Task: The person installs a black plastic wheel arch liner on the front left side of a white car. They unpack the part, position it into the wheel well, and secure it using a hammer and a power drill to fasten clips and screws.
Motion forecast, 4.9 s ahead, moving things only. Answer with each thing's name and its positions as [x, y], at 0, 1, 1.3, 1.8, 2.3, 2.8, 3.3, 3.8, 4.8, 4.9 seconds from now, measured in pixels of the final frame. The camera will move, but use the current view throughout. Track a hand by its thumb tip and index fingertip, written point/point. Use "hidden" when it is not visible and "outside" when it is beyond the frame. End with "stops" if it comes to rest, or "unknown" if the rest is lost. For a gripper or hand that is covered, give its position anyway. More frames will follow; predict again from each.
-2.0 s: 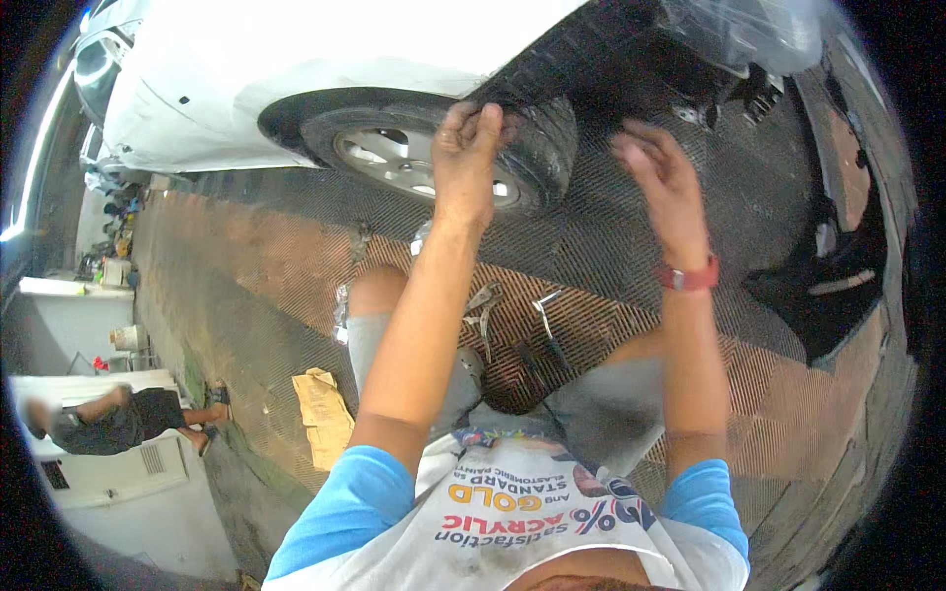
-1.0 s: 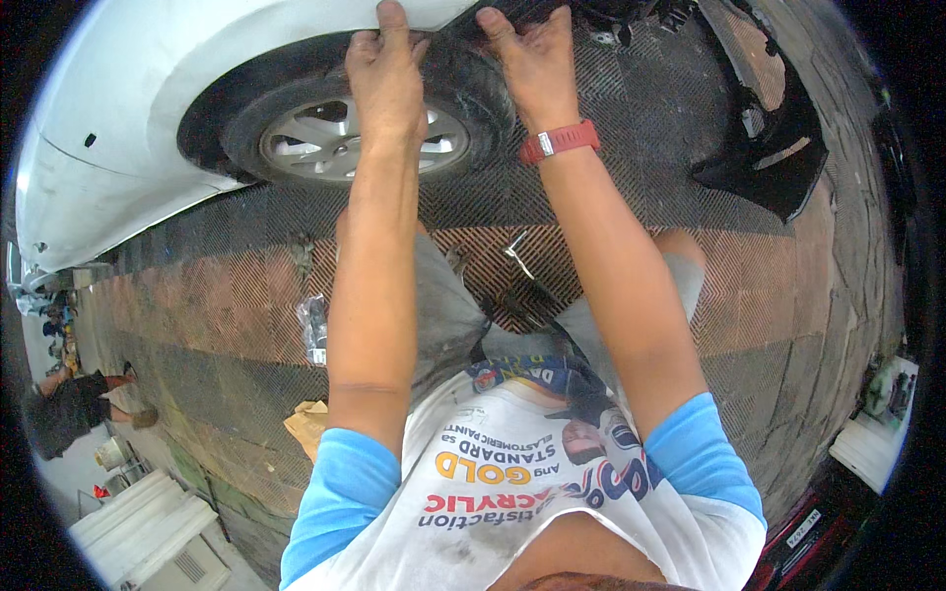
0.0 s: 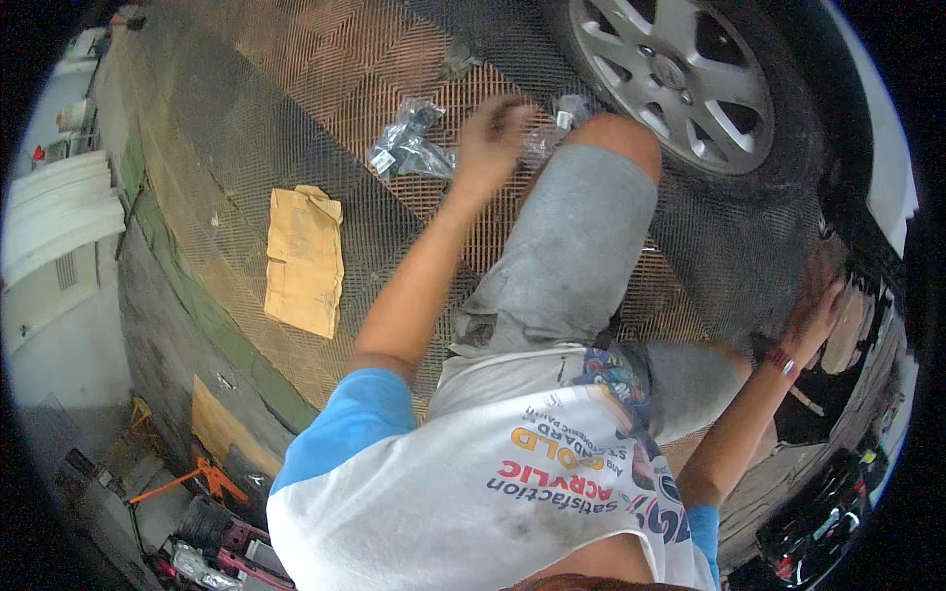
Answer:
black ribbed plastic bracket: hidden [478, 173] [483, 170] [462, 144] [447, 52] [451, 10] [471, 95] [488, 202] stops
black bracket in clear labelled bag: [402, 137] [408, 146] [394, 148] [394, 148] [394, 148] [394, 148] [394, 148] [400, 144] [433, 90] [435, 81]
black bracket in clear labelled bag: [426, 157] [418, 131] [420, 127] [420, 127] [420, 127] [420, 127] [420, 127] [420, 127] [493, 116] [475, 119]
left hand: [529, 112]/[523, 101] [415, 131]/[397, 120] [474, 186]/[467, 149] [460, 155]/[448, 148] [467, 76]/[428, 53] [437, 37]/[434, 19] [464, 100]/[445, 95] [434, 170]/[401, 156] [423, 107]/[432, 95] [421, 102]/[429, 88]
right hand: [840, 277]/[835, 261] [719, 267]/[716, 264] [715, 271]/[711, 271] [706, 277]/[703, 277] [694, 273]/[690, 272] [682, 268]/[677, 263] [683, 270]/[677, 268] [681, 290]/[683, 291] [681, 276]/[675, 275] [682, 277]/[675, 275]

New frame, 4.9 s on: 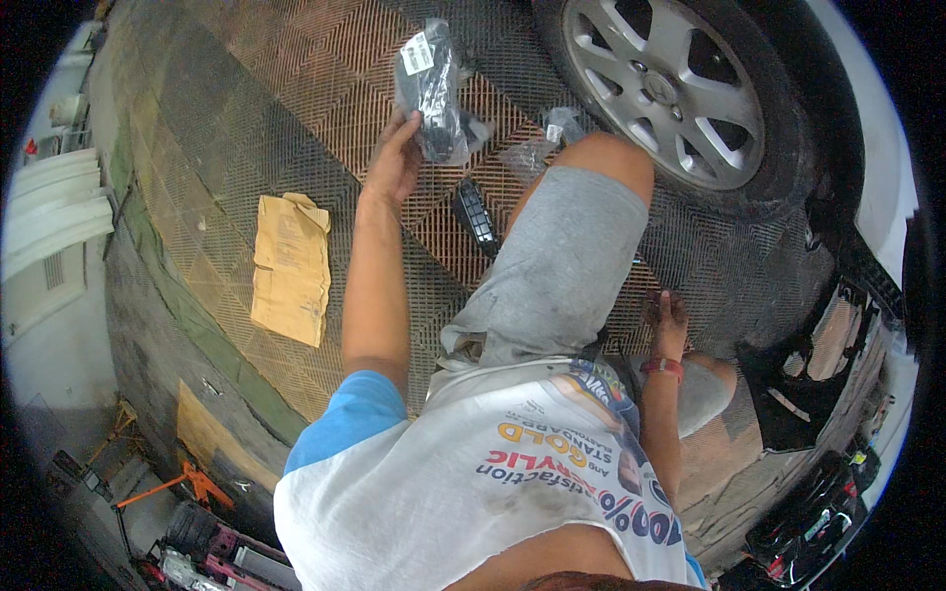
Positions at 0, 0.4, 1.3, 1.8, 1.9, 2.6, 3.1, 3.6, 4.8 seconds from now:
black bracket in clear labelled bag: [430, 93] [416, 85] [411, 91] [230, 82] [238, 93] [392, 137] [401, 84] [538, 89] [702, 209]
black bracket in clear labelled bag: [469, 133] [459, 149] [456, 144] [503, 186] [550, 151] [709, 171] hidden hidden hidden
left hand: [415, 114]/[423, 99] [397, 102]/[401, 83] [354, 112]/[385, 90] [191, 125]/[240, 84] [198, 131]/[228, 103] [388, 147]/[385, 144] [401, 116]/[395, 94] [465, 106]/[474, 82] [642, 165]/[622, 92]
right hand: [669, 293]/[661, 290] [666, 291]/[660, 289] [556, 168]/[587, 112] [514, 148]/[541, 101] [577, 105]/[601, 88] [753, 212]/[764, 192] [630, 217]/[620, 220] [718, 185]/[709, 149] [704, 239]/[709, 213]

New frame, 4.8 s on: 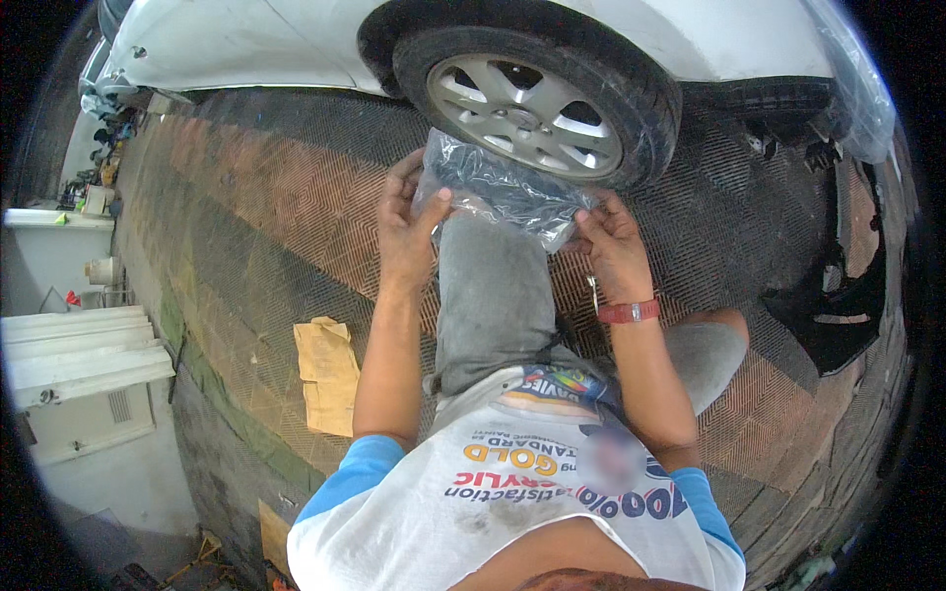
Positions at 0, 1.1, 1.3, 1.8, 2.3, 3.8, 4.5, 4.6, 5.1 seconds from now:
black bracket in clear labelled bag: [503, 192] [507, 193] [504, 193] [507, 183] [456, 50] [462, 98] [461, 110] [458, 114] [447, 129]
left hand: [451, 192]/[426, 156] [462, 206]/[443, 179] [460, 206]/[440, 183] [445, 200]/[434, 178] [372, 109]/[370, 89] [378, 173]/[346, 104] [387, 177]/[352, 111] [378, 169]/[344, 115] [408, 151]/[387, 103]
right hand: [580, 212]/[579, 189] [576, 223]/[580, 204] [570, 224]/[575, 208] [577, 208]/[582, 186] [551, 38]/[550, 13] [553, 79]/[552, 75] [553, 106]/[559, 93] [545, 124]/[557, 84] [468, 195]/[475, 169]

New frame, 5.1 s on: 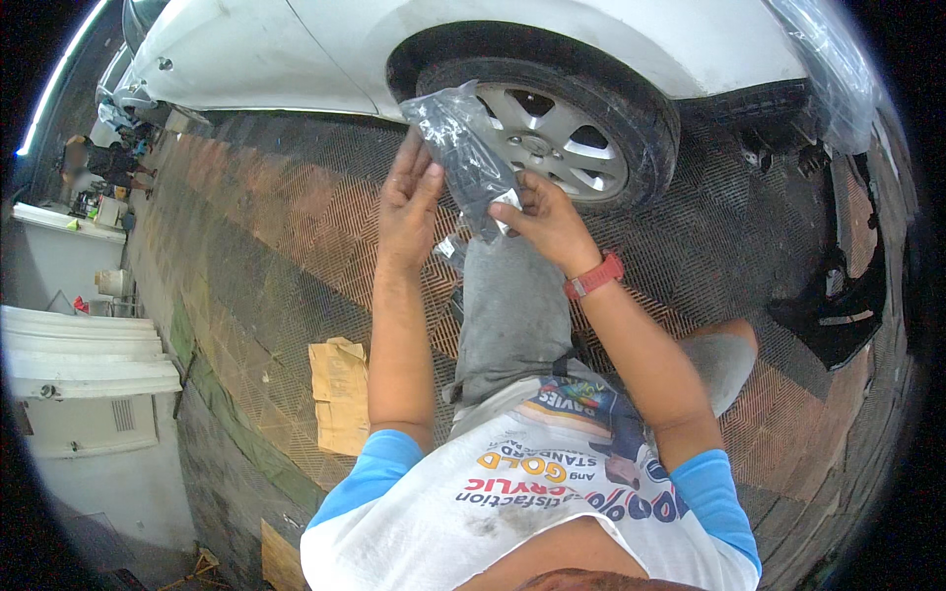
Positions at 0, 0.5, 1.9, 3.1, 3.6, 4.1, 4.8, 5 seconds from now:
black plastic bumper bracket: [751, 102] [751, 102] [751, 102] [762, 115] [768, 115] [761, 115] [766, 118] [763, 122]
black ribbed plastic bracket: [455, 306] hidden [489, 307] hidden hidden hidden hidden hidden
black bracket in clear labelled bag: [466, 155] [461, 174] [432, 242] stops
left hand: [442, 165]/[421, 122] [459, 201]/[435, 148] [484, 300]/[469, 303] [678, 103]/[667, 90] [679, 103]/[664, 91] [680, 105]/[657, 84] [681, 102]/[668, 91] [684, 105]/[670, 93]
right hand: [492, 208]/[497, 187] [497, 199]/[490, 204] [774, 247]/[784, 246] [742, 110]/[757, 112] [747, 99]/[763, 100] [766, 88]/[761, 88] [768, 89]/[767, 85] [774, 94]/[773, 94]

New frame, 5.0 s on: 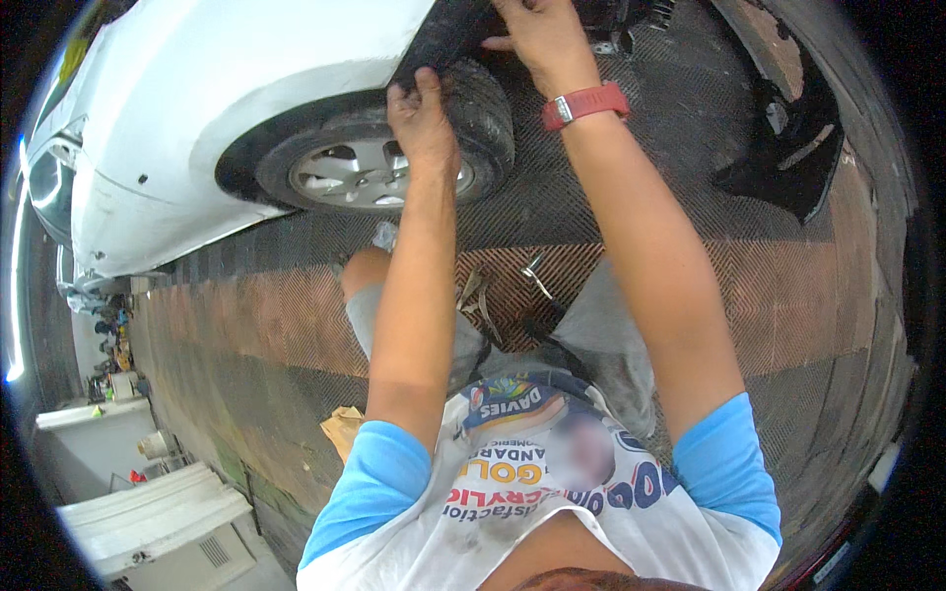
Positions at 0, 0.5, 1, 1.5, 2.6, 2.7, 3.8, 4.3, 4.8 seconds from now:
black plastic bumper bracket: [446, 33] [457, 36] [485, 25] [503, 18] [619, 19] [612, 24] [585, 75] [569, 104] [577, 104]
left hand: [426, 69]/[419, 64] [430, 70]/[427, 62] [436, 76]/[426, 79] [456, 81]/[434, 78] [469, 73]/[456, 72] [468, 72]/[454, 72] [481, 110]/[463, 90] [489, 153]/[467, 118] [501, 178]/[469, 138]
right hand: outside [458, 12]/outside [468, 24]/outside [484, 26]/outside [488, 16]/[497, 11] [482, 17]/[494, 13] [490, 87]/[509, 59] [516, 126]/[527, 91] [533, 126]/[546, 89]

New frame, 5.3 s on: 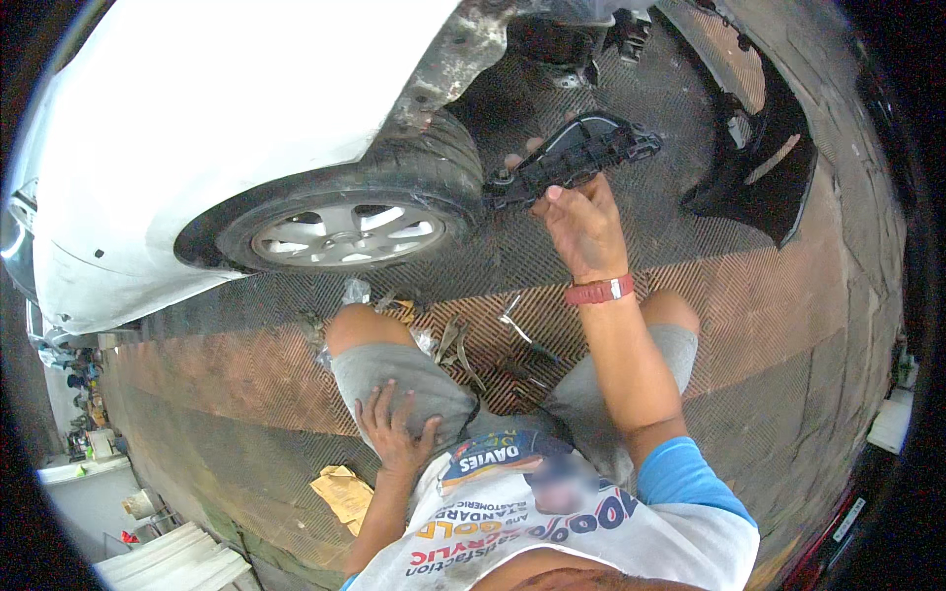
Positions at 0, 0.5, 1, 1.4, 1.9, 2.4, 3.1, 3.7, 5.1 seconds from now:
black plastic bumper bracket: [573, 155] [569, 180] [584, 186] [575, 189] [564, 188] [565, 182] [562, 178] [562, 177] [548, 224]
right hand: [550, 187]/[550, 141] [541, 215]/[543, 153] [549, 221]/[558, 154] [554, 218]/[545, 177] [559, 205]/[555, 192] [558, 199]/[553, 182] [558, 197]/[553, 177] [558, 197]/[555, 173] [530, 247]/[547, 234]

